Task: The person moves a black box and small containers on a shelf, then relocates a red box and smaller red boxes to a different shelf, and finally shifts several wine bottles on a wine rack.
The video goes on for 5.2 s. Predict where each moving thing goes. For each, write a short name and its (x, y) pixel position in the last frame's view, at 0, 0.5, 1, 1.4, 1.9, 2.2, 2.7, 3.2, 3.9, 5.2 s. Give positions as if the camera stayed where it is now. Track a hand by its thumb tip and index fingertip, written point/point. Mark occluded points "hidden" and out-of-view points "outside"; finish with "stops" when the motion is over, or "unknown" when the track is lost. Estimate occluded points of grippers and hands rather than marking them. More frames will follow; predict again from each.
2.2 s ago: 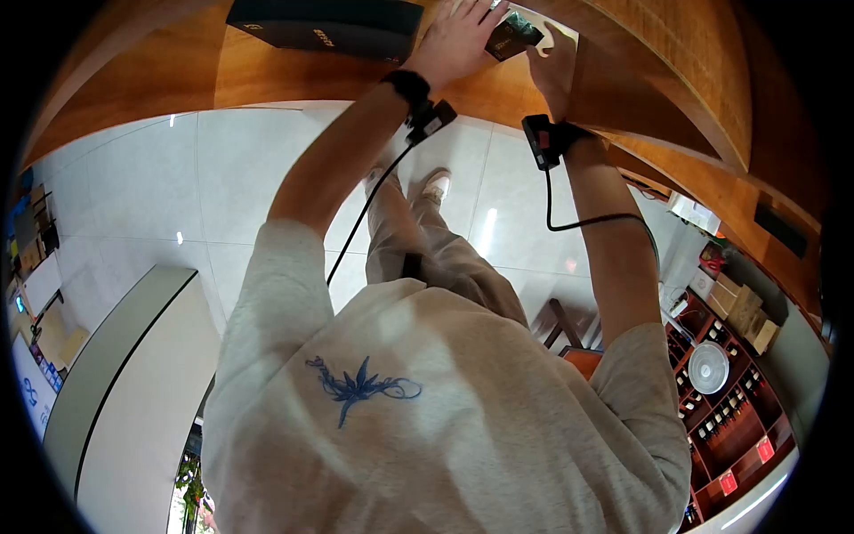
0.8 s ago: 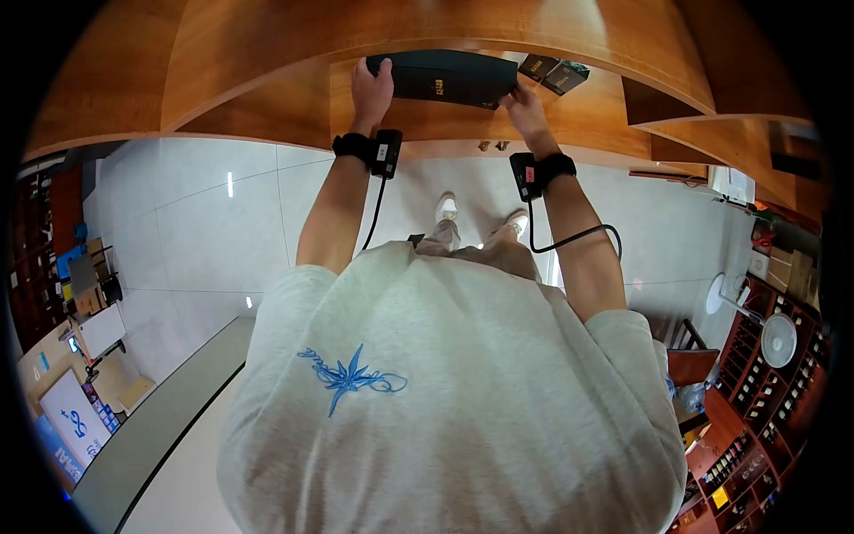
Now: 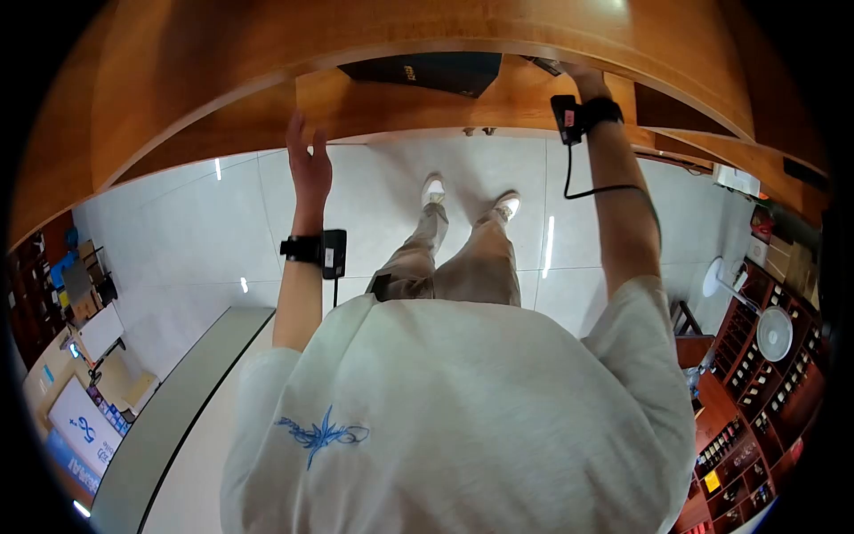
small dark carton: (531, 60) (522, 53) (513, 48) stops
left hand: (322, 130)/(298, 114) (338, 163)/(317, 145) (340, 167)/(319, 149) (342, 168)/(322, 150) (342, 168)/(322, 151) (347, 166)/(327, 147) (349, 167)/(328, 148) (343, 52)/(323, 45) (358, 46)/(343, 47) (351, 55)/(348, 47)
right hand: (556, 42)/(565, 24) (549, 43)/(555, 27) (543, 45)/(549, 29) (543, 43)/(550, 29) (556, 44)/(563, 30) (555, 45)/(563, 33) (549, 40)/(557, 30) (477, 80)/(497, 48) (557, 59)/(563, 44) (480, 80)/(496, 50)

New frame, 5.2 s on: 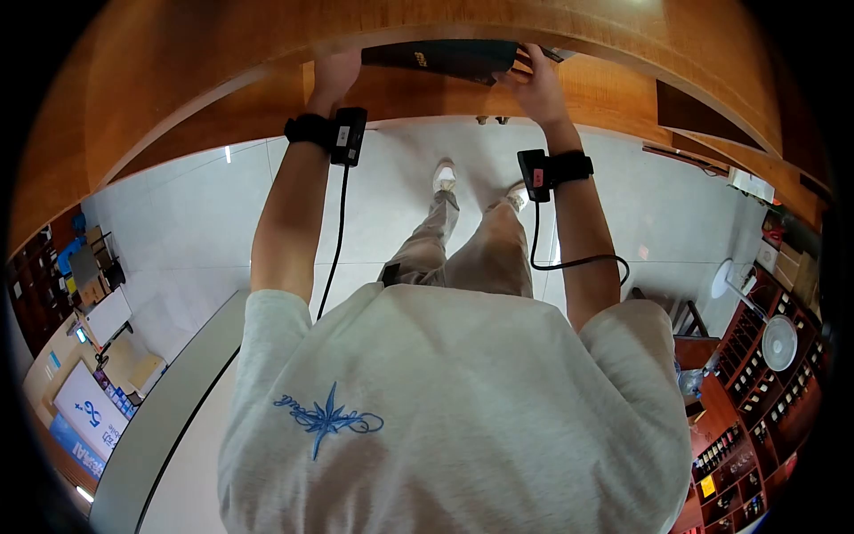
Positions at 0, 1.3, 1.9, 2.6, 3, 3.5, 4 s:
large dark green-black gift box: (438, 59) (458, 55) (458, 55) (458, 55) hidden hidden hidden
left hand: (359, 41)/(356, 33) (504, 128)/(497, 82) (713, 270)/(725, 256) (777, 247)/(776, 248) (798, 299)/(797, 298) (801, 318)/(801, 318) unknown
right hand: (494, 70)/(511, 38) (617, 197)/(623, 181) (685, 313)/(690, 305) (744, 305)/(747, 299) (764, 323)/(764, 320) (778, 332)/(778, 329) (819, 295)/(820, 292)

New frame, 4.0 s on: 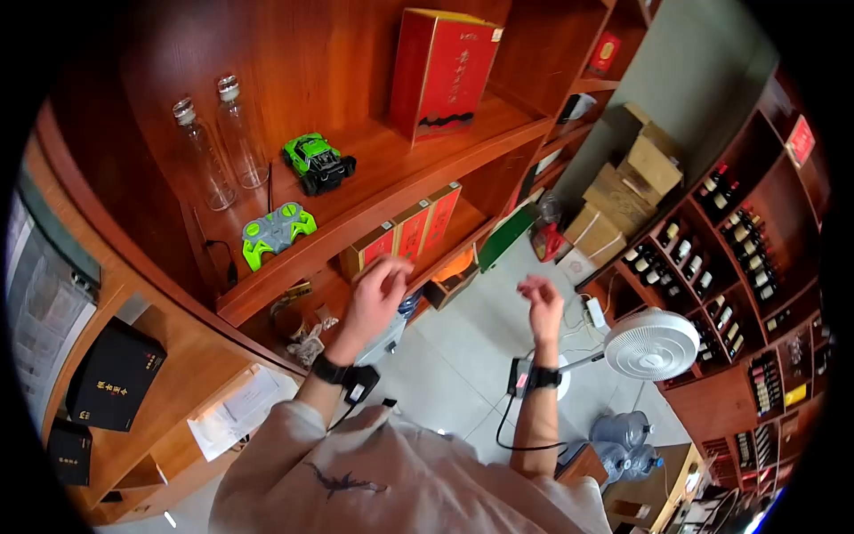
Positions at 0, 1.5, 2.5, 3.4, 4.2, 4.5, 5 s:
narrow red and gold box: (372, 250) (372, 250) (372, 250) (372, 250) (372, 250) (364, 259) (359, 263)
left hand: (401, 277)/(407, 270) (454, 106)/(424, 113) (451, 112)/(431, 120) (448, 114)/(422, 112) (421, 267)/(405, 250) (363, 258)/(341, 265) (345, 246)/(335, 250)
right hand: (530, 287)/(527, 278) (476, 120)/(467, 111) (469, 114)/(463, 115) (467, 115)/(460, 115) (486, 206)/(480, 193) (454, 199)/(452, 187) (442, 201)/(441, 188)

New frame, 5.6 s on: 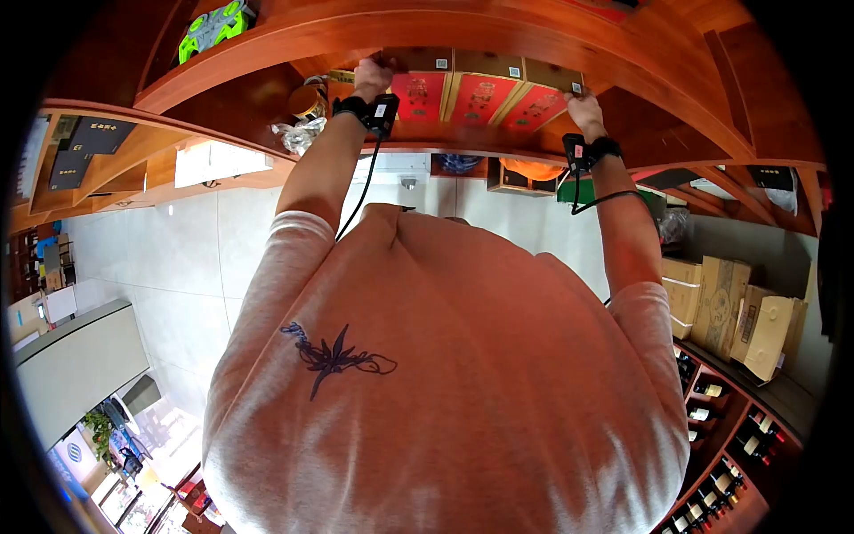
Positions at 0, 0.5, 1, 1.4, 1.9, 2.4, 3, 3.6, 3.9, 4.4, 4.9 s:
narrow red and gold box: (419, 88) (423, 89) (437, 87) (435, 84) (435, 87) (423, 89) (419, 88) (428, 93) stops
left hand: (395, 60)/(382, 59) (443, 84)/(434, 50) (450, 94)/(451, 73) (448, 97)/(448, 78) (448, 90)/(447, 74) (408, 70)/(398, 62) (405, 81)/(393, 60) (428, 114)/(421, 68) (525, 186)/(538, 157) (668, 233)/(671, 225) (712, 212)/(718, 206)
right hand: (564, 91)/(578, 88) (535, 91)/(554, 68) (537, 101)/(548, 81) (537, 104)/(547, 85) (533, 104)/(544, 87) (544, 102)/(562, 82) (583, 164)/(599, 153) (633, 232)/(639, 219) (670, 276)/(672, 264) (684, 289)/(684, 279) (733, 273)/(733, 266)

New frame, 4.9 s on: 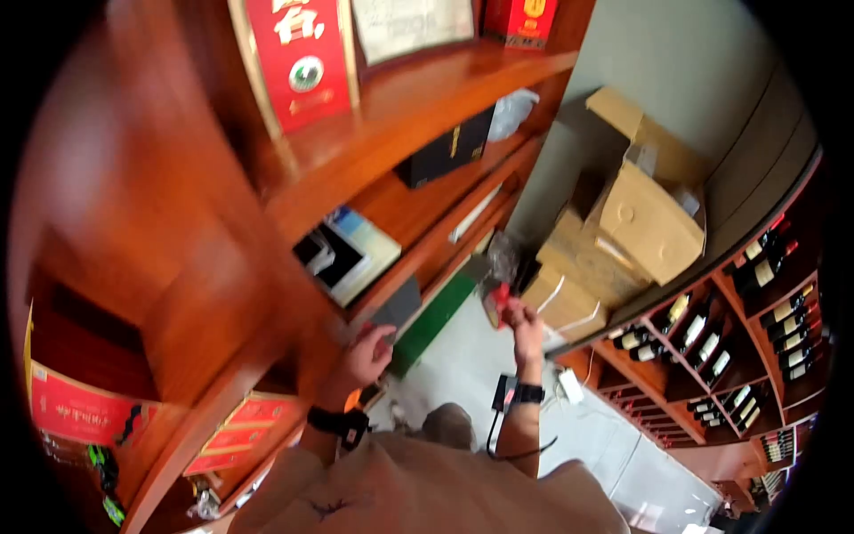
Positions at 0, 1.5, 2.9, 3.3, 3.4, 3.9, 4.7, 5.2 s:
tall red and gold Guotai box: (296, 56) (296, 56) (341, 5) (329, 11) (327, 13) (301, 27) (347, 57) (347, 57)
left hand: (387, 352)/(390, 333) (449, 188)/(414, 171) (339, 97)/(276, 61) (345, 99)/(288, 65) (348, 98)/(302, 58) unknown
right hand: (514, 308)/(508, 302) (477, 158)/(486, 138) (406, 76)/(378, 39) (380, 20)/outside (368, 22)/(343, 1) (350, 43)/(331, 13) outside (537, 9)/(558, 14)

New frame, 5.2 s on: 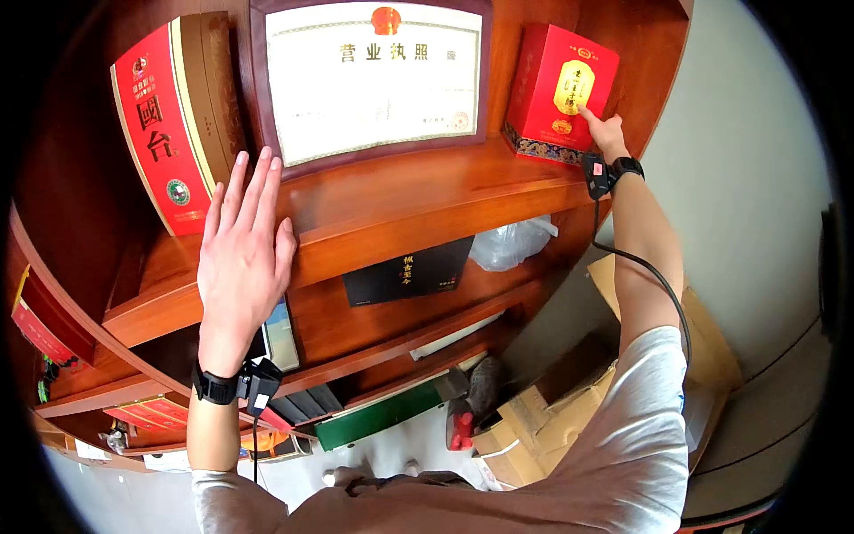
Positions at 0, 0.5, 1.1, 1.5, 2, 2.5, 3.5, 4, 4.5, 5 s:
wine bottle with cream and red labels: hidden hidden hidden hidden hidden (733, 525) (736, 500) (736, 500) (735, 496) (730, 502)
left hand: (274, 218)/(275, 156) (273, 221)/(272, 158) (463, 250)/(472, 201) (464, 253)/(473, 207) (519, 480)/(552, 461) outside unknown
right hand: (577, 105)/(613, 117) (589, 97)/(602, 115) (527, 425)/(537, 391) outside outside unknown

